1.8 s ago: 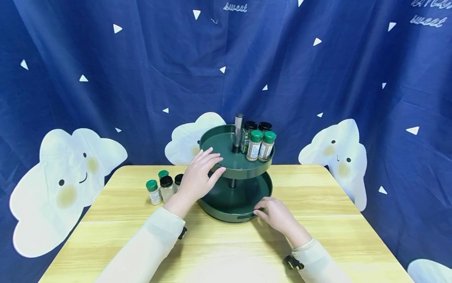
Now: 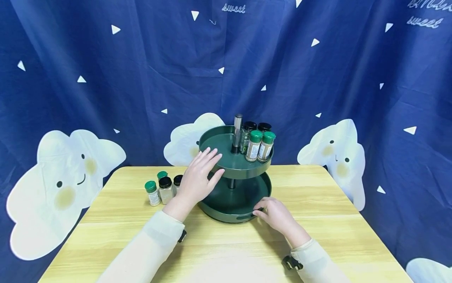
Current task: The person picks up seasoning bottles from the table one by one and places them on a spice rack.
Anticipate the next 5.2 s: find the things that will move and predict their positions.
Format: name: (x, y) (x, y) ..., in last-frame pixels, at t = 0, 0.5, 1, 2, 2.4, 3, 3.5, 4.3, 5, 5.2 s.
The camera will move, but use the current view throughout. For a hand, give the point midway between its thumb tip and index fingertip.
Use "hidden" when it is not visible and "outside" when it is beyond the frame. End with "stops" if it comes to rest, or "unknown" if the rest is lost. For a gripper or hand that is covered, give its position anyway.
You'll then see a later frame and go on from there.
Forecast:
left hand: (221, 163) (220, 164) (216, 166) (197, 174) (193, 176) (190, 178) (188, 179) stops

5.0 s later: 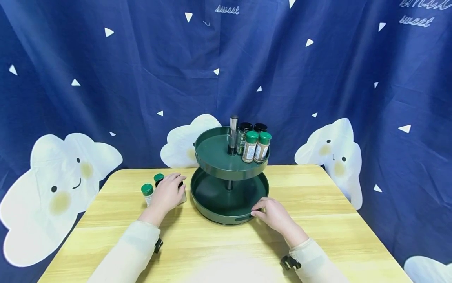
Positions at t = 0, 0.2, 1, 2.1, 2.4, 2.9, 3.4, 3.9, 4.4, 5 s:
black-capped square seasoning jar: (182, 193) (182, 193) (179, 194) (181, 198) (180, 199) (179, 201) (179, 202) (184, 202) (187, 198) (195, 196)
left hand: (183, 181) (183, 182) (182, 184) (184, 189) (184, 189) (183, 192) (182, 194) (185, 195) (188, 192) (197, 188)

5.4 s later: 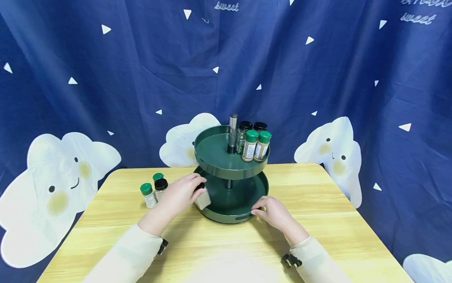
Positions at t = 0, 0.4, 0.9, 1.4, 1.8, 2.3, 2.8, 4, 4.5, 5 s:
black-capped square seasoning jar: (202, 197) (210, 196) (217, 200) (221, 202) (224, 203) (227, 205) (229, 205) (236, 205) stops
left hand: (204, 187) (211, 187) (219, 191) unknown

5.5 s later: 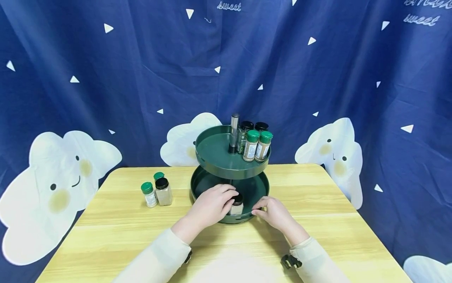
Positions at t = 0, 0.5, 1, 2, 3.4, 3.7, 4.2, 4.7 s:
left hand: (234, 198) (225, 197) (215, 195) (192, 182) (170, 180) (169, 181) stops

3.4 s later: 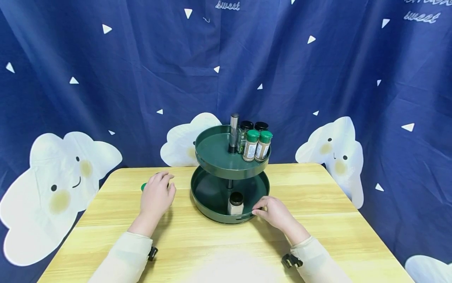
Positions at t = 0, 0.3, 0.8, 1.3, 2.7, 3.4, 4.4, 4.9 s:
black-capped square seasoning jar: (168, 189) (168, 189) (168, 189) (168, 189) (167, 193) (169, 197) (170, 198) (172, 201)
left hand: (170, 180) (169, 181) (167, 182) (167, 183) (167, 182) (171, 186) (172, 187) (174, 189)

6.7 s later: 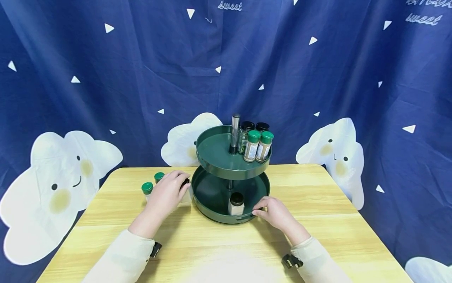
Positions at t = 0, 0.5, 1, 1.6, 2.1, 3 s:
black-capped square seasoning jar: (186, 191) (193, 190) (199, 190) (205, 192) (210, 195) (217, 201)
left hand: (188, 181) (194, 180) (201, 181) (207, 184) (212, 187) (220, 193)

